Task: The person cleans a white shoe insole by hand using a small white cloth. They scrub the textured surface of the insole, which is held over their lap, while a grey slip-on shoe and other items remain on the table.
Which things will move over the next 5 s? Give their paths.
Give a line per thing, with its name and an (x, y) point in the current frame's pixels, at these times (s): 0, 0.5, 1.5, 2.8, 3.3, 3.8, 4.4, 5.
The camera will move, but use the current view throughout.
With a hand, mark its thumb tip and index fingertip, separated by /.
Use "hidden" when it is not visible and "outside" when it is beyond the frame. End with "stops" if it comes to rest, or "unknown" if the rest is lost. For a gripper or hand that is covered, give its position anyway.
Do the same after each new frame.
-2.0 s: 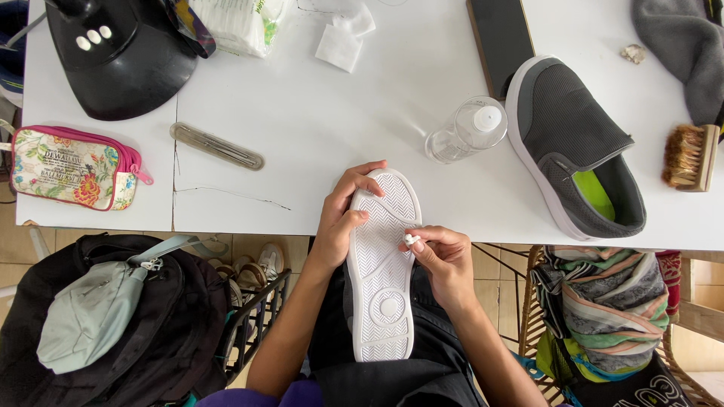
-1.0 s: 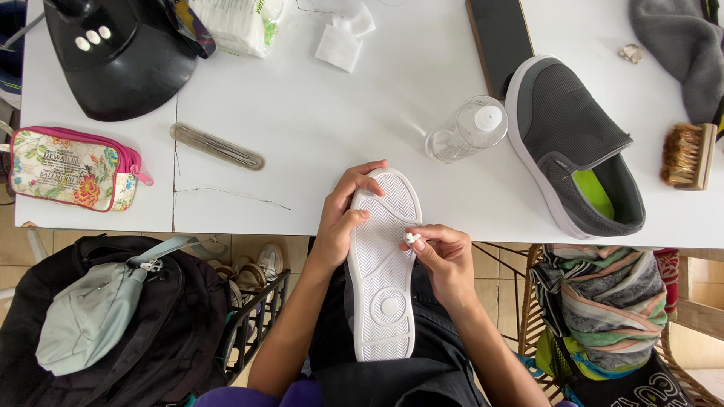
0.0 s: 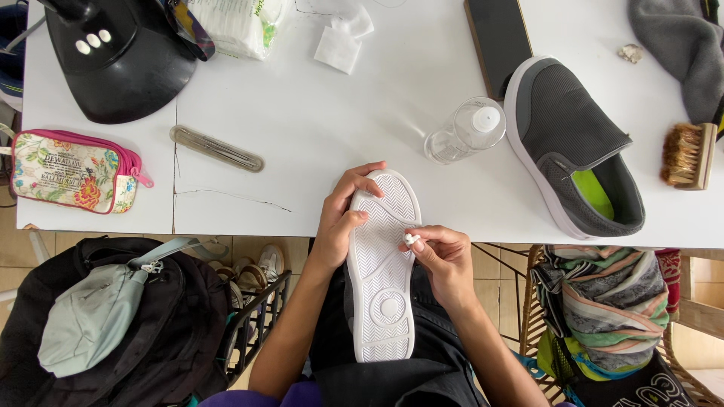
small white cloth wad: (411, 240) (415, 242) (376, 268) (409, 245) stops
right hand: (411, 242)/(409, 230) (420, 246)/(413, 234) (406, 275)/(384, 267) (438, 247)/(421, 250) stops

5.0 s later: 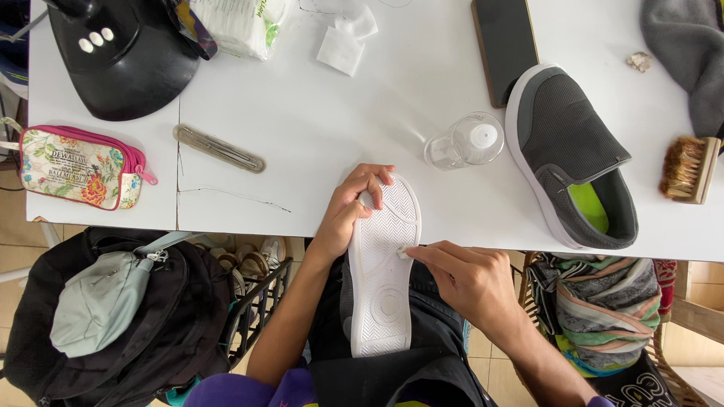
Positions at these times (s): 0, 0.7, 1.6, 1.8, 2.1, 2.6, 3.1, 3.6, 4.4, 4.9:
small white cloth wad: (403, 253) (403, 253) (438, 249) (419, 249) (378, 275) (405, 252) (393, 266) (380, 281) (377, 272) (417, 247)
right hand: (427, 254)/(416, 258) (429, 253)/(415, 256) (453, 253)/(447, 250) (437, 252)/(427, 254) (402, 270)/(386, 275) (437, 251)/(405, 250) (446, 289)/(430, 298) (404, 279)/(386, 282) (419, 272)/(385, 271) (445, 247)/(423, 249)

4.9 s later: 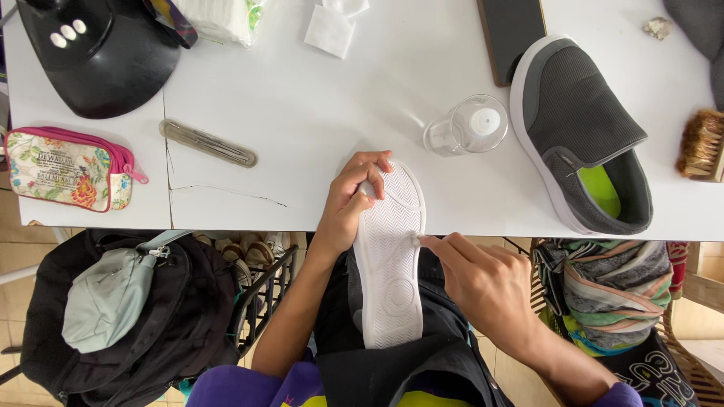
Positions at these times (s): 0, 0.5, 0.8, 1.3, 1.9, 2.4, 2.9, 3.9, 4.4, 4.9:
small white cloth wad: (416, 241) (417, 241) (418, 245) (414, 245) (408, 246) (406, 224) (402, 225) (395, 212) (398, 217) (398, 222)
left hand: (370, 199)/(378, 200) (371, 201)/(378, 203) (372, 203)/(379, 205) (370, 203)/(376, 204) (369, 203)/(376, 200) (399, 236)/(407, 219) (400, 239)/(392, 223) (409, 228)/(401, 212) (402, 231)/(401, 213) (401, 231)/(398, 222)
right hand: (445, 240)/(422, 242) (447, 249)/(426, 244) (445, 256)/(425, 246) (426, 301)/(434, 311) (418, 249)/(412, 243) (416, 224)/(414, 218) (414, 225)/(415, 220) (416, 220)/(402, 218) (427, 219)/(413, 224) (410, 232)/(396, 227)

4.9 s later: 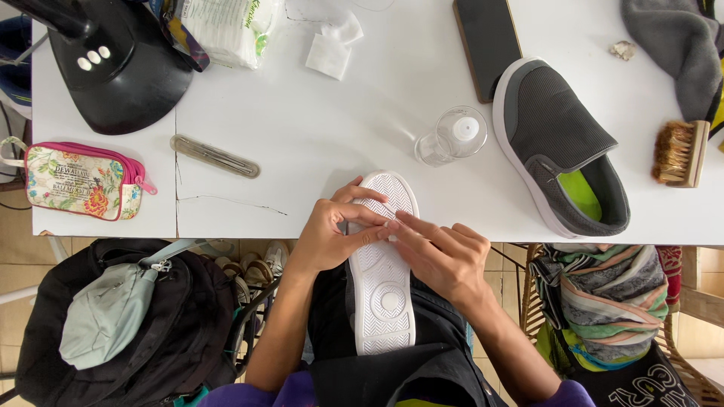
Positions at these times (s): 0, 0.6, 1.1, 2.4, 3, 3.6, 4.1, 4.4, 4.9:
grey shoe with white textured sole: (381, 263) (381, 263) (363, 246) (387, 246) (392, 241) (407, 244) (415, 244) stops
small white cloth wad: (391, 224) (385, 226) (374, 239) (396, 231) (396, 237) (424, 217) (435, 218) (434, 216) (436, 248)
left hand: (395, 233)/(392, 225) (390, 236)/(385, 227) (359, 197)/(358, 132) (377, 201)/(382, 183) (378, 197)/(382, 182) (392, 197)/(394, 182) (409, 203)/(405, 185) (407, 203)/(403, 185) (402, 202)/(399, 187)
right hand: (402, 233)/(389, 227) (401, 231)/(388, 230) (375, 238)/(371, 229) (420, 233)/(402, 232) (426, 249)/(397, 239) (451, 226)/(435, 223) (452, 225)/(444, 224) (448, 220)/(443, 217) (452, 251)/(444, 250)

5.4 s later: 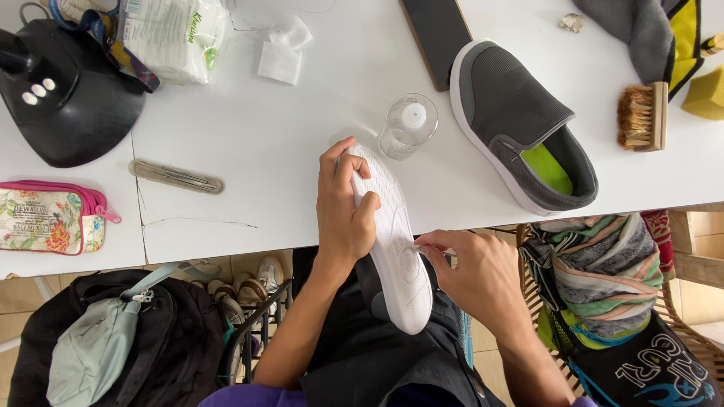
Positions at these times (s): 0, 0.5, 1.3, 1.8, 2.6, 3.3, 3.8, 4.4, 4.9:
small white cloth wad: (414, 245) (398, 262) (412, 245) (413, 243) (402, 248) (402, 282) (422, 276) stops
left hand: (371, 201)/(366, 186) (362, 198)/(363, 185) (364, 201)/(357, 186) (364, 202)/(359, 187) (358, 203)/(359, 187) (358, 204)/(358, 187) (365, 201)/(356, 186) (358, 205)/(355, 188) (356, 206)/(356, 189)
right hand: (428, 249)/(421, 244) (409, 264)/(398, 262) (423, 246)/(417, 244) (427, 247)/(419, 246) (416, 251)/(407, 249) (428, 288)/(407, 283) (442, 280)/(433, 282) (435, 283)/(421, 284) (436, 284)/(423, 279)

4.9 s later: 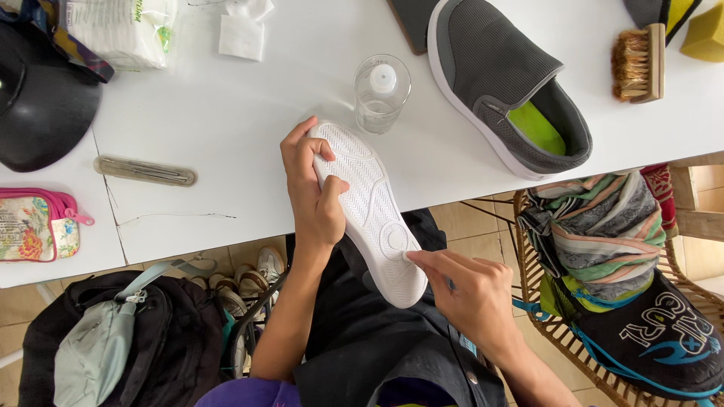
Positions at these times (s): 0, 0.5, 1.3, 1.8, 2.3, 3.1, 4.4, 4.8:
grey shoe with white textured sole: (369, 214) (368, 210) (369, 213) (352, 221) (351, 218) (344, 220) stops
small white cloth wad: (405, 257) (410, 253) (414, 241) (405, 232) (404, 228) (404, 238) (410, 234) (403, 256)
left hand: (333, 185)/(331, 167) (334, 185)/(331, 168) (341, 184)/(333, 165) (370, 302)/(370, 189) (362, 281)/(370, 194) (367, 291)/(363, 199) (381, 284)/(360, 192) (379, 285)/(361, 189)
right hand: (425, 260)/(411, 256) (430, 255)/(414, 251) (426, 247)/(420, 245) (419, 234)/(412, 235) (422, 227)/(412, 231) (426, 239)/(412, 245) (427, 238)/(419, 236) (423, 262)/(410, 257)

